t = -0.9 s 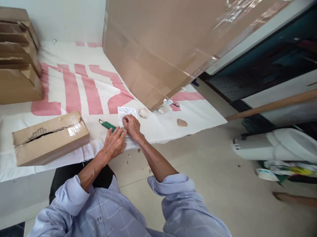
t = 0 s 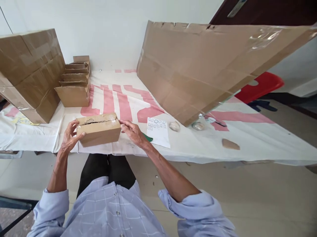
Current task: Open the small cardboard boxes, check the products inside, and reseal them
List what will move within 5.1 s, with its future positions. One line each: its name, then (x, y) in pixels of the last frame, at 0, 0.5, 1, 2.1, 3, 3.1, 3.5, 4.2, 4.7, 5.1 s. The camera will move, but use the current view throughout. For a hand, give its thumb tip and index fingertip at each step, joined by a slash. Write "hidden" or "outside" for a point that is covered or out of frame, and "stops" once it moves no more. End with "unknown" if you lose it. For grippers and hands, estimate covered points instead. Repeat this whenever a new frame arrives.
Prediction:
small cardboard box: (99, 130) (100, 133) (98, 138) (96, 138) (98, 143) (99, 143) (100, 143) (99, 143) (100, 141) (97, 141)
blue snack packet: hidden hidden hidden hidden (98, 144) (98, 144) (98, 144) (97, 143) (100, 130) (94, 122)
left hand: (85, 133)/(79, 124) (86, 144)/(78, 131) (85, 144)/(83, 133) (86, 153)/(79, 127) (86, 160)/(78, 128) (87, 161)/(78, 129) (87, 161)/(79, 128) (88, 158)/(80, 127) (89, 148)/(80, 119) (85, 114)/(85, 110)
right hand: (121, 125)/(117, 123) (123, 133)/(122, 130) (118, 139)/(117, 132) (114, 137)/(113, 137) (105, 141)/(107, 142) (108, 139)/(110, 139) (110, 142)/(107, 138) (109, 138)/(110, 141) (112, 117)/(118, 120) (111, 94)/(111, 106)

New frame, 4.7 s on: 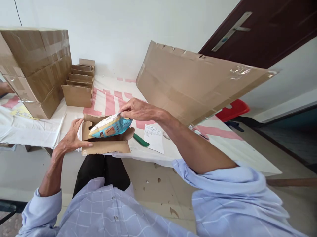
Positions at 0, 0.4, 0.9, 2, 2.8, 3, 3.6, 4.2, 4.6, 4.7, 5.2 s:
blue snack packet: (111, 127) (109, 118) (115, 101) (111, 115) (112, 118) (111, 115) (110, 117) (115, 90) (105, 97) (105, 102) (103, 103)
left hand: (94, 145)/(87, 116) (99, 111)/(97, 108) (103, 107)/(97, 104) (96, 107)/(93, 116) (105, 100)/(95, 112) (107, 97)/(97, 109) (110, 98)/(91, 105) (96, 78)/(93, 93) (93, 93)/(89, 101) (94, 98)/(90, 105) (95, 99)/(91, 105)
right hand: (121, 117)/(127, 120) (127, 95)/(121, 107) (127, 102)/(125, 100) (129, 117)/(119, 116) (129, 122)/(119, 122) (127, 125)/(119, 121) (119, 129)/(116, 125) (130, 104)/(124, 104) (116, 99)/(116, 103) (114, 101)/(115, 107) (111, 102)/(115, 106)

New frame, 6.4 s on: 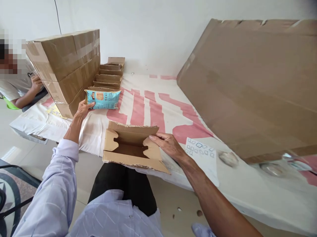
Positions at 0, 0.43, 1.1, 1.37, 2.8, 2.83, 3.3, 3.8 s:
small cardboard box: (132, 147) (133, 147) (133, 138) (125, 131) (108, 133) (107, 133) (100, 118) (99, 115)
blue snack packet: (103, 99) (101, 107) (100, 107) (100, 107) (100, 107) (100, 107) hidden hidden
left hand: (96, 104)/(93, 102) (97, 108)/(92, 106) (95, 118)/(91, 112) (104, 141)/(99, 134) (115, 154)/(107, 144) (116, 154)/(107, 143) (112, 139)/(102, 130) (109, 131)/(98, 127)
right hand: (146, 135)/(156, 143) (147, 134)/(157, 143) (148, 131)/(156, 140) (142, 126)/(145, 132) (129, 127)/(131, 132) (129, 126)/(131, 132) (117, 111)/(119, 117) (117, 117)/(115, 114)

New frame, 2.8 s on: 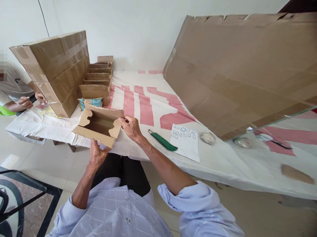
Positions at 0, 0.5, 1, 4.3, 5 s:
small cardboard box: (100, 126) (93, 114) (92, 112) (98, 95) (111, 103)
left hand: (110, 145)/(101, 137) (106, 133)/(96, 126) (103, 127)/(93, 123) (104, 107)/(100, 110) (181, 150)/(184, 144)
right hand: (119, 118)/(121, 123) (107, 106)/(110, 112) (108, 112)/(107, 110) (161, 134)/(157, 128) (193, 141)/(186, 140)

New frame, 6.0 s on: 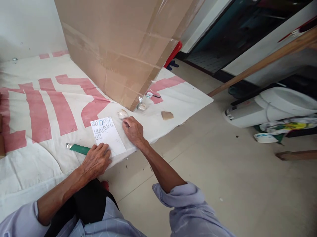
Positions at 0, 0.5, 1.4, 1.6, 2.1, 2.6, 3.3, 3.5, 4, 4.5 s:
small dark pen: (126, 124) (118, 131) (116, 129) (116, 132) (112, 127) (112, 123) hidden hidden hidden (133, 142)
left hand: (109, 159)/(108, 157) (110, 159)/(108, 158) (110, 159)/(109, 158) (110, 159)/(109, 158) (110, 159)/(109, 158) (111, 159)/(109, 159) (110, 160)/(109, 158) (110, 160)/(110, 156) (110, 159)/(113, 152) (110, 166)/(114, 160)
right hand: (124, 123)/(120, 122) (115, 129)/(109, 128) (114, 131)/(110, 133) (114, 130)/(110, 131) (110, 126)/(106, 124) (110, 124)/(105, 122) (110, 128)/(104, 126) (110, 130)/(103, 129) (114, 127)/(109, 127) (129, 139)/(122, 138)

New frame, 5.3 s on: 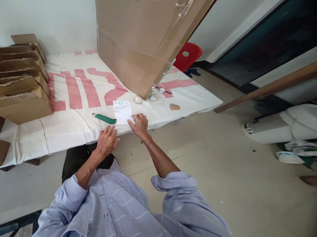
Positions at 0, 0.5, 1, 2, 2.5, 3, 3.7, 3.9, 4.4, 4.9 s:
left hand: (117, 139)/(118, 133) (114, 138)/(115, 132) (109, 143)/(110, 146) (44, 125)/(46, 128) unknown
right hand: (129, 120)/(130, 117) (129, 120)/(131, 116) (132, 119)/(130, 117) (99, 124)/(96, 121) stops

